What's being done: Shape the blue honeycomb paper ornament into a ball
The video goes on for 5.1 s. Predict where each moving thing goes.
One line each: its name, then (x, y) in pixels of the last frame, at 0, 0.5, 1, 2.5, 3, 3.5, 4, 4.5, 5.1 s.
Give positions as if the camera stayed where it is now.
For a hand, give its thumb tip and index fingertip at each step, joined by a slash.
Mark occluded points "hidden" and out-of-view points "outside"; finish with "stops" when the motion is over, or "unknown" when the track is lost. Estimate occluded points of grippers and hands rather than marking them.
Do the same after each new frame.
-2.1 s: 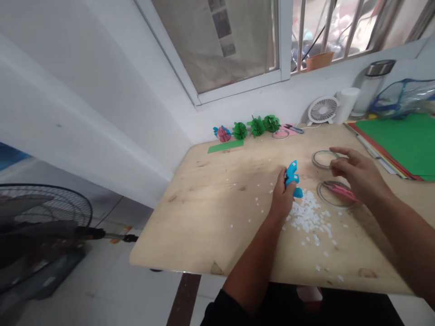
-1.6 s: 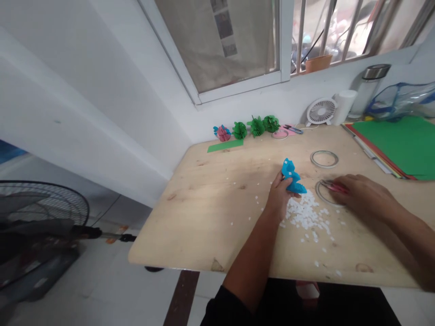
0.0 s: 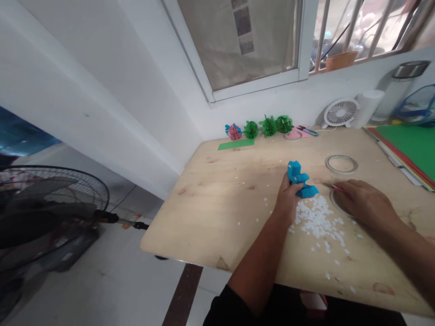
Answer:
blue honeycomb paper ornament: (300, 179) (295, 181) (299, 182) (299, 176) (293, 176) stops
pink thread snips: (336, 187) (337, 187) (345, 188) (355, 188) (352, 186) (358, 181) (395, 166) (375, 174) (362, 185)
thin roll of double-sided tape: (343, 199) (343, 199) (343, 199) (343, 199) (343, 199) (342, 195) (330, 196) (319, 186) (309, 184)
left hand: (306, 184)/(301, 168) (301, 182)/(292, 166) (305, 187)/(292, 170) (295, 172)/(292, 168) (287, 176)/(284, 165) (336, 193)/(325, 183) (326, 194)/(321, 182) (319, 186)/(311, 177) (311, 185)/(307, 176)
right hand: (337, 190)/(334, 191) (339, 190)/(338, 186) (338, 192)/(337, 186) (344, 193)/(337, 184) (346, 194)/(336, 186) (344, 186)/(332, 179) (356, 174)/(351, 172) (347, 180)/(335, 176) (337, 192)/(330, 174)

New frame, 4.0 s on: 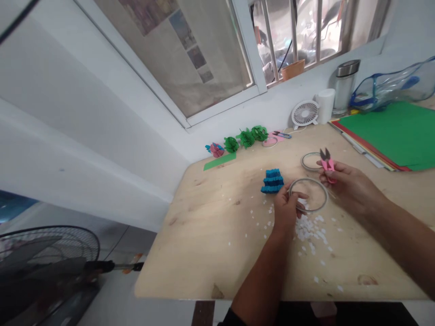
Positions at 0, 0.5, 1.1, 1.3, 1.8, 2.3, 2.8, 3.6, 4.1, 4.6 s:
pink thread snips: (328, 166) (319, 176) (317, 185) (317, 188) (320, 189) (317, 190) (316, 190) (313, 190) (318, 192) (316, 192)
thin roll of double-sided tape: (308, 195) (295, 188) (286, 187) (289, 188) (294, 191) stops
left hand: (300, 195)/(297, 183) (290, 190)/(285, 181) (284, 190)/(282, 181) (286, 189)/(283, 180) (289, 190)/(287, 181) stops
right hand: (321, 170)/(319, 168) (312, 179)/(305, 176) (308, 191)/(301, 174) (308, 191)/(301, 174) (309, 190)/(299, 179) (309, 192)/(299, 179) (310, 192)/(299, 179) (309, 192)/(298, 182) (310, 194)/(299, 177) (309, 194)/(298, 179)

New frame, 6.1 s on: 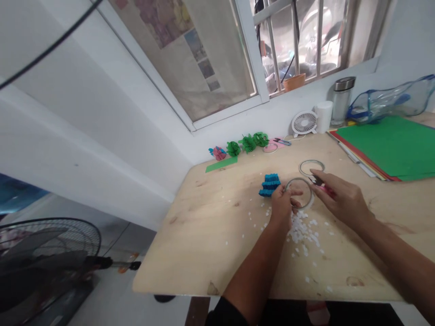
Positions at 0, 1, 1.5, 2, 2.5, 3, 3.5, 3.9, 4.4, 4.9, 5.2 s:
pink thread snips: (323, 187) (313, 187) (311, 195) (315, 190) (316, 185) hidden hidden hidden hidden hidden hidden
thin roll of double-sided tape: (299, 193) (314, 200) stops
small white piece of tape: hidden hidden (301, 189) (292, 195) (290, 199) (295, 197) (298, 199) (299, 199) (301, 192) (299, 196) (299, 196)
left hand: (295, 190)/(294, 186) (302, 190)/(304, 184) (299, 191)/(302, 194) (291, 190)/(289, 194) (289, 193)/(289, 199) (295, 197)/(295, 203) (299, 198)/(299, 206) (298, 198)/(297, 206) (290, 200)/(291, 200) (295, 198)/(296, 198) (293, 194)/(295, 198)
right hand: (315, 186)/(309, 172) (309, 189)/(304, 178) (306, 194)/(299, 184) (311, 191)/(306, 182) (314, 189)/(315, 186) (299, 197)/(298, 200) (300, 200)/(304, 204) (297, 198)/(306, 202) (298, 193)/(302, 195) (296, 196)/(300, 200) (297, 196)/(302, 200)

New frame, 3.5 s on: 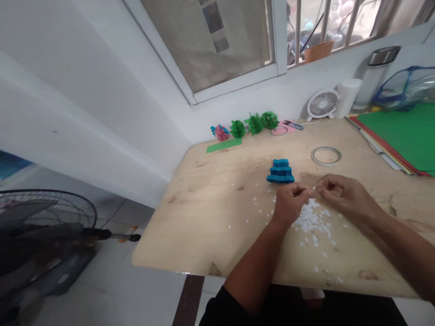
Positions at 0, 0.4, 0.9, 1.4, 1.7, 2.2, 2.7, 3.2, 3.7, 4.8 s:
small white piece of tape: (314, 188) (315, 188) (320, 181) (315, 186) (316, 185) (314, 187) (312, 189) (277, 175) (268, 172) hidden
left hand: (317, 188)/(313, 196) (317, 188)/(311, 195) (307, 189)/(307, 189) (313, 188)/(311, 187) (312, 183)/(310, 187) (312, 188)/(305, 178) (312, 191)/(306, 179) (278, 175)/(268, 169) (266, 173)/(257, 169) (274, 169)/(273, 164)
right hand: (316, 190)/(319, 194) (315, 187)/(322, 193) (319, 182)/(319, 185) (315, 185)/(315, 190) (314, 186)/(316, 190) (314, 188)/(316, 191) (311, 191)/(313, 193) (314, 184)/(312, 183) (292, 181)/(295, 168) (294, 178)/(294, 176)

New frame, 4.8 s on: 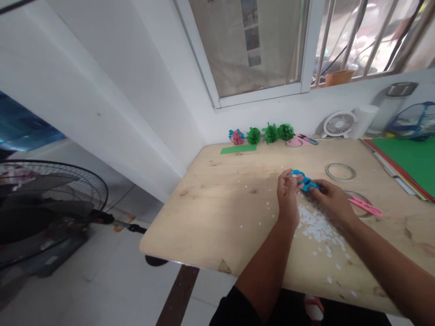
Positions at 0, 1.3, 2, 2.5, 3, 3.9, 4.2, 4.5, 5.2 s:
left hand: (295, 175)/(291, 172) (305, 186)/(309, 175) (309, 187)/(312, 170) (305, 189)/(305, 170) (305, 189)/(295, 171) (302, 191)/(294, 172) (300, 193)/(294, 171) (302, 193)/(296, 171) (305, 192)/(299, 168)

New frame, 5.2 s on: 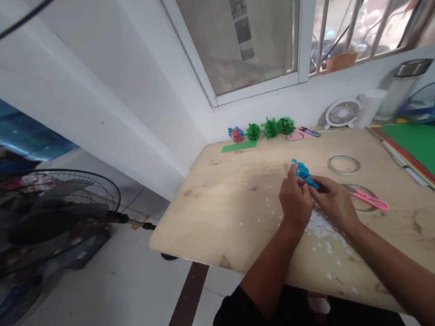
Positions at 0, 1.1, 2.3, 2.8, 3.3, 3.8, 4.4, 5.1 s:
blue honeycomb paper ornament: (304, 174) (302, 173) (292, 177) (294, 177) (296, 178) (297, 180) (302, 180) (305, 180)
left hand: (304, 188)/(297, 163) (293, 176)/(272, 165) (301, 175)/(268, 164) (301, 176)/(269, 164) (300, 177)/(271, 164) (299, 177)/(271, 163) (307, 181)/(282, 163) (306, 185)/(289, 165)
right hand: (307, 186)/(305, 180) (310, 180)/(309, 176) (306, 185)/(300, 183) (306, 185)/(303, 180) (305, 184)/(298, 180) (310, 182)/(308, 177) (313, 185)/(313, 187) (311, 186)/(311, 190)

